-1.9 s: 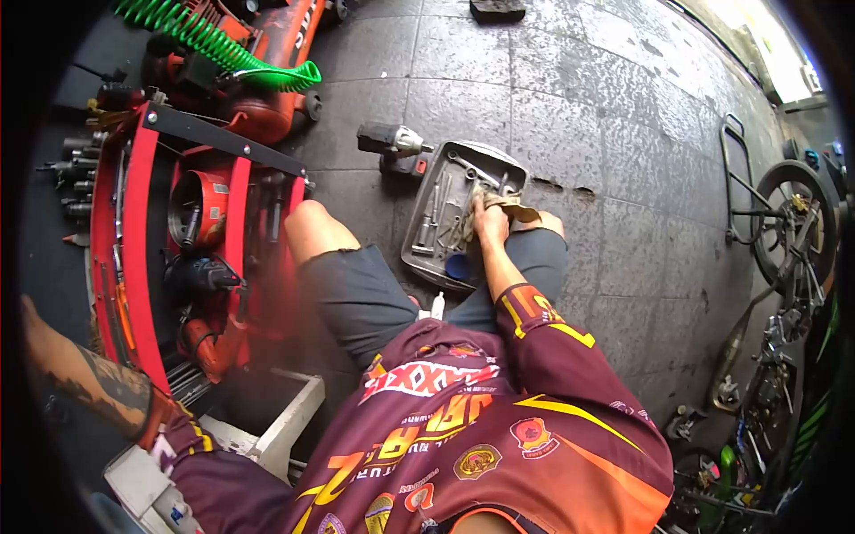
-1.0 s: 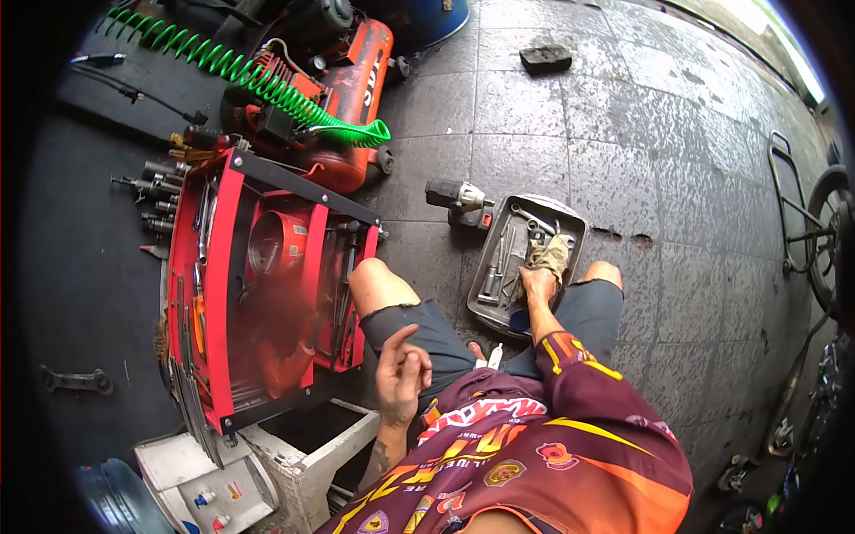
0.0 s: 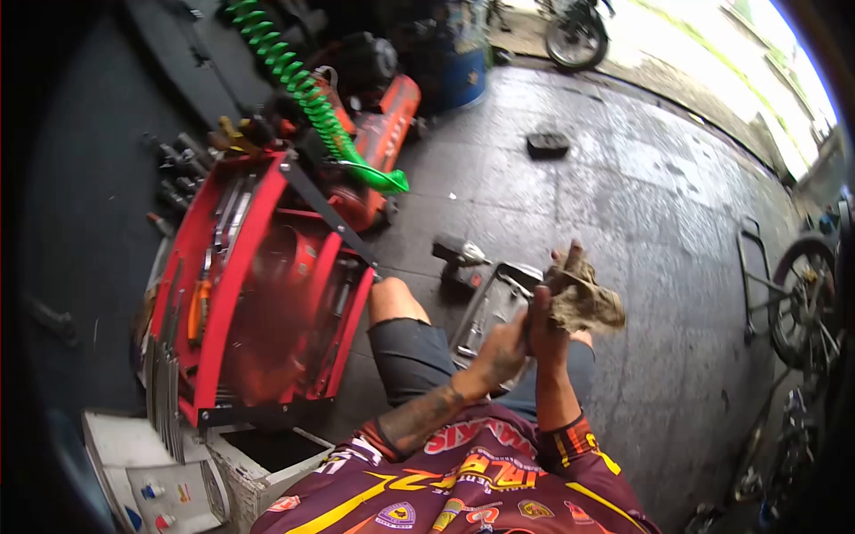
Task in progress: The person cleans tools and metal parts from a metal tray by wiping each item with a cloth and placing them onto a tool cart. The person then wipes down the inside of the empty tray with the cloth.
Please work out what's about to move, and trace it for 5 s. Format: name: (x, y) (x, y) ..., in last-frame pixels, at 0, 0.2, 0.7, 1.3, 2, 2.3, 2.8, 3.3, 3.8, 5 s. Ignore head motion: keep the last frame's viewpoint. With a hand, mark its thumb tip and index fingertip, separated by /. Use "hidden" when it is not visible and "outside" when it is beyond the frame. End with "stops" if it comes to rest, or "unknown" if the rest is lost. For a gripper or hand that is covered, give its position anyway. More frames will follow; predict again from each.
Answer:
dirty beige cloth: (583, 296) (561, 297) (564, 292) (470, 309) (485, 336) (477, 337) (581, 267) (500, 249) (595, 289) (610, 320)
large adjustable wrench with black handle: (545, 300) (522, 312) (486, 328) (412, 299) (419, 284) (458, 266) (472, 273) (494, 305) (480, 303) (566, 304)
left hand: (531, 321)/(534, 304) (510, 333)/(513, 310) (460, 332)/(480, 330) (406, 301)/(434, 299) (380, 244)/(417, 273) (466, 259)/(479, 264) (480, 304)/(471, 296) (492, 341)/(488, 328) (491, 320)/(498, 314) (524, 342)/(523, 340)
right hand: (559, 308)/(560, 284) (549, 282)/(540, 272) (577, 256)/(566, 240) (470, 308)/(462, 299) (484, 306)/(461, 320) (472, 315)/(460, 324) (525, 269)/(527, 245) (511, 247)/(493, 235) (571, 286)/(558, 272) (624, 353)/(607, 317)

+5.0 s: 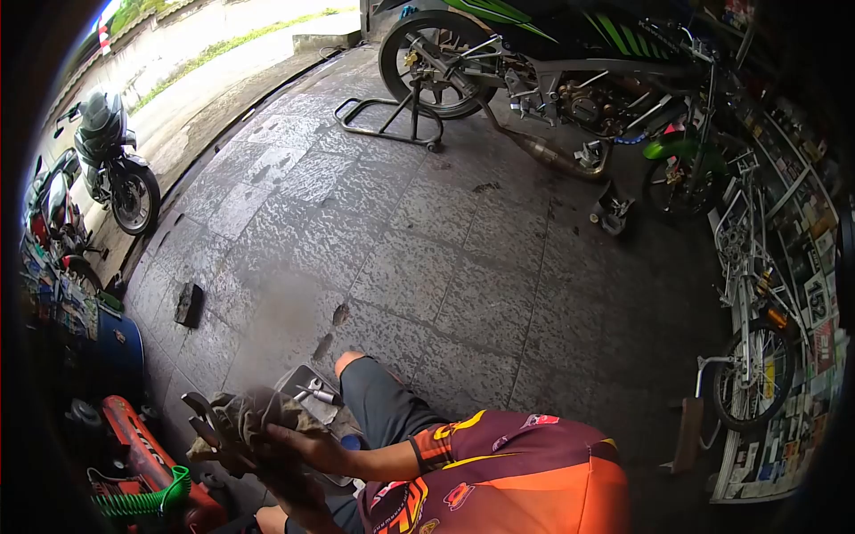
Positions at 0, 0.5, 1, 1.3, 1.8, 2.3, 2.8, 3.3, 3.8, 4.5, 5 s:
dirty beige cloth: (247, 427) (252, 383) (277, 425) (286, 406) (285, 444) (304, 464) (289, 488) (265, 526) (281, 429) (283, 401) (290, 409)
large adjustable wrench with black handle: (240, 447) (253, 479) (295, 428) (309, 432) (298, 435) (309, 430) (285, 471) outside hidden hidden hidden
left hand: (283, 475)/(292, 465) (294, 492)/(307, 483) (309, 472)/(325, 471) (298, 481)/(335, 474) (290, 492)/(328, 492) (300, 515)/(312, 498) (301, 532)/(293, 503) outside unknown
right hand: (278, 424)/(252, 419) (289, 438)/(275, 423) (283, 451)/(270, 438) (284, 432)/(279, 424) (299, 476)/(291, 477) (285, 473)/(284, 472) (267, 497)/(274, 499) outside/(252, 532) (300, 465)/(287, 450) (316, 435)/(304, 422) (293, 437)/(289, 432)

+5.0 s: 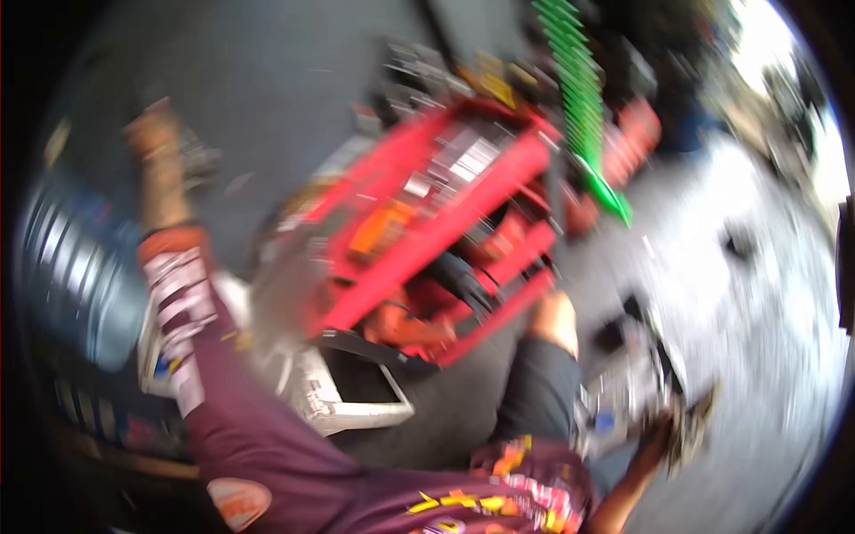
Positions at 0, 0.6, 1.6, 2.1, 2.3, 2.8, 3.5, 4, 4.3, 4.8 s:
dirty beige cloth: (692, 425) (668, 398) (664, 392) (673, 390) (684, 388) (687, 444) (690, 465) (691, 443) (674, 415) (661, 397)
steel cylindrical puller with dark bolt: hidden hidden hidden hidden hidden hidden (641, 465) (691, 388) (687, 378) (619, 399)
left hand: (180, 98)/(167, 110) (182, 51)/(145, 50) (369, 338)/(352, 295) (527, 395)/(531, 364) (634, 390)/(638, 381) (655, 406)/(656, 399) (613, 496)/(612, 487) (647, 427)/(659, 410) (652, 442)/(667, 393) (595, 337)/(606, 366)
right hand: (669, 416)/(668, 403) (659, 396)/(666, 392) (647, 395)/(653, 394) (652, 392)/(651, 403) (657, 403)/(651, 409) (664, 461)/(682, 444) (713, 472)/(706, 451) (685, 459)/(703, 439) (662, 421)/(664, 405) (671, 407)/(660, 394)

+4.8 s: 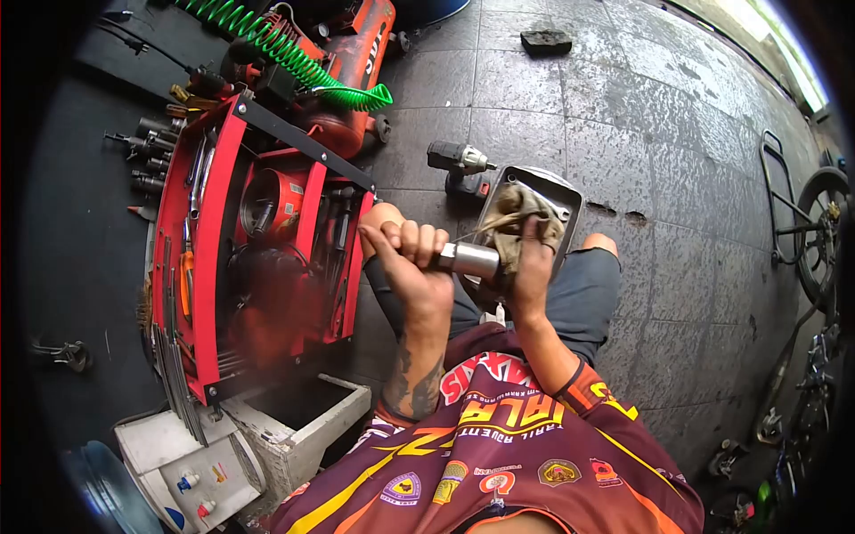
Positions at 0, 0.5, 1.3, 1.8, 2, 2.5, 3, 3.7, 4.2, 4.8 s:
dirty beige cloth: (518, 224) (504, 267) (546, 257) (566, 259) (578, 261) (573, 258) (573, 250) (506, 212) (479, 224) (560, 250)
steel cylindrical puller with dark bolt: (465, 259) (474, 240) (214, 283) (98, 233) (117, 228) (137, 217) stops
deep steel socket: (487, 253) (487, 253) (487, 253) (487, 253) (487, 253) (487, 253) (487, 253) (487, 253) (500, 253) (517, 252)
left hand: (357, 231)/(396, 246) (365, 226)/(411, 251) (136, 250)/(181, 252) (78, 192)/(88, 201) (94, 198)/(103, 212) (119, 193)/(125, 208) (120, 192)/(122, 210) (61, 255)/(87, 223) (296, 325)/(321, 338) (517, 248)/(523, 246)
right hand: (536, 226)/(517, 221) (491, 255)/(476, 257) (561, 227)/(548, 239) (578, 236)/(571, 238) (586, 242)/(584, 231) (583, 241)/(585, 231) (580, 236)/(581, 227) (500, 242)/(508, 239) (491, 249)/(495, 232) (548, 234)/(544, 233)

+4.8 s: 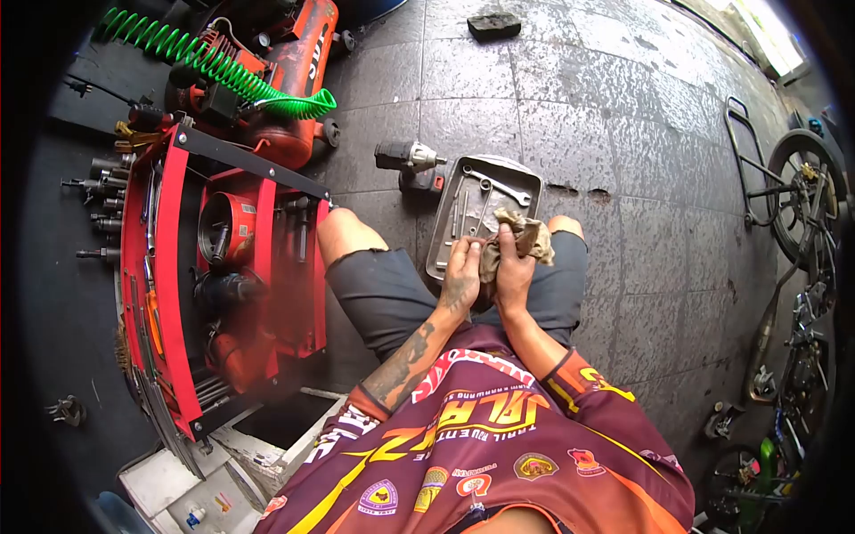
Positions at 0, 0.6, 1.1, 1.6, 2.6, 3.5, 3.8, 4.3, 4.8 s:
dirty beige cloth: (518, 242) (548, 248) (453, 248) (514, 210) (563, 249) (554, 279) (538, 251) (506, 264) (540, 242)
deep steel socket: (478, 244) (447, 254) (485, 267) (436, 249) (477, 254) (461, 307) (462, 275) (454, 284) (251, 244)
left hand: (473, 244)/(480, 242) (429, 265)/(426, 239) (458, 297)/(441, 287) (397, 289)/(423, 284) (501, 282)/(483, 295) (482, 305)/(488, 347) (496, 291)/(490, 284) (469, 285)/(488, 286) (200, 250)/(246, 252)
right hand: (504, 228)/(500, 226) (597, 241)/(552, 210) (457, 249)/(441, 232) (522, 215)/(494, 202) (539, 252)/(533, 252) (542, 283)/(535, 275) (504, 270)/(501, 262) (483, 285)/(483, 262) (549, 209)/(529, 219)

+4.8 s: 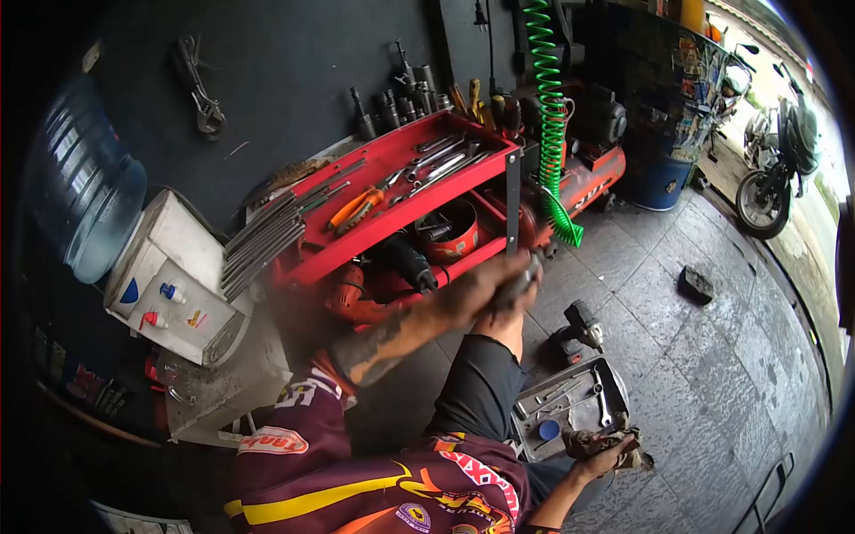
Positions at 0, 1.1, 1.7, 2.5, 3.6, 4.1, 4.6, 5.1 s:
dirty beige cloth: (608, 447) (594, 430) (578, 417) (552, 382) (612, 398) (624, 424) (644, 434) (615, 439)
deep steel socket: (520, 282) hidden (381, 121) stops
L-shaped handle with socket: (522, 413) (522, 413) (522, 413) hidden (552, 405) (551, 416) (550, 427) (629, 382)
left hand: (527, 258)/(540, 291) (386, 116)/(372, 120) (348, 80)/(346, 82) (499, 407)/(504, 410) (584, 427)/(572, 435) (595, 416)/(591, 414) (582, 448)/(573, 448) (596, 382)/(596, 377)
right hand: (633, 433)/(615, 429) (590, 421)/(592, 414) (570, 411)/(578, 414) (544, 402)/(555, 399) (611, 404)/(616, 393) (639, 430)/(618, 414) (666, 428)/(645, 419) (617, 427)/(603, 421)

